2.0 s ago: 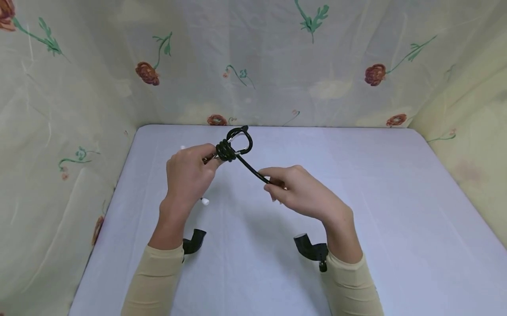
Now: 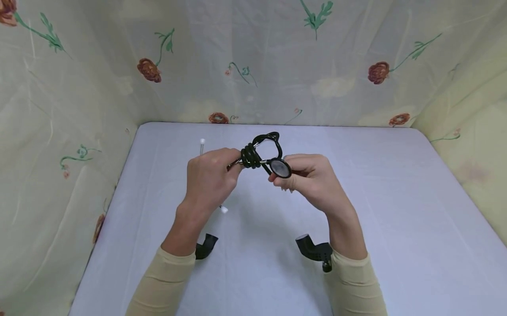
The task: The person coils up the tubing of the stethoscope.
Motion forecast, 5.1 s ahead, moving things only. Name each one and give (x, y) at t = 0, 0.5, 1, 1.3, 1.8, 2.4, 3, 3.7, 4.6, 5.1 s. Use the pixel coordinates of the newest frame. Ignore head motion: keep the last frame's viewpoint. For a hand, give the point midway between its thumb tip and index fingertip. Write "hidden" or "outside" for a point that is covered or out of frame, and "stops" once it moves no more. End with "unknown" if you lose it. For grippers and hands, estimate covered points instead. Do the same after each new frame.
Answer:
left hand: (252, 163) (254, 164) (250, 160) (255, 162) (257, 161) (253, 157) (254, 153) (255, 152) (253, 153) (258, 156)
right hand: (282, 179) (288, 181) (284, 172) (284, 168) (284, 167) (280, 168) (281, 164) (280, 162) (277, 157) (279, 154)

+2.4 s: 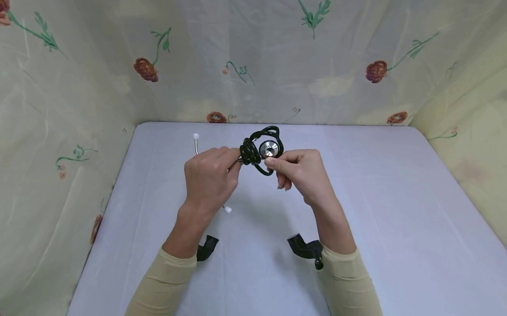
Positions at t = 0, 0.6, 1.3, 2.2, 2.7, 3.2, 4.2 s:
right hand: (277, 167) (278, 162) (277, 161) (274, 156) (276, 153) stops

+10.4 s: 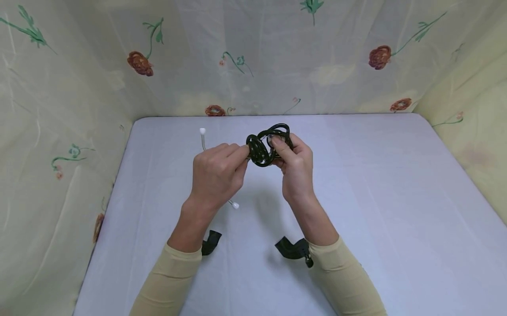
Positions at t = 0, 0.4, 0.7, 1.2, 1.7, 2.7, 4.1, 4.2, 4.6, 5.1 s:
black stethoscope: (257, 149) (256, 149) (254, 150) (253, 150) (251, 149) (249, 150) (248, 160) (248, 161) (250, 166) (254, 173)
left hand: (257, 154) (256, 154) (254, 155) (254, 155) (251, 156) (251, 156) (250, 166) (249, 167) (251, 171) (253, 177)
right hand: (280, 141) (279, 141) (278, 141) (277, 142) (275, 143) (275, 143) (288, 137) stops

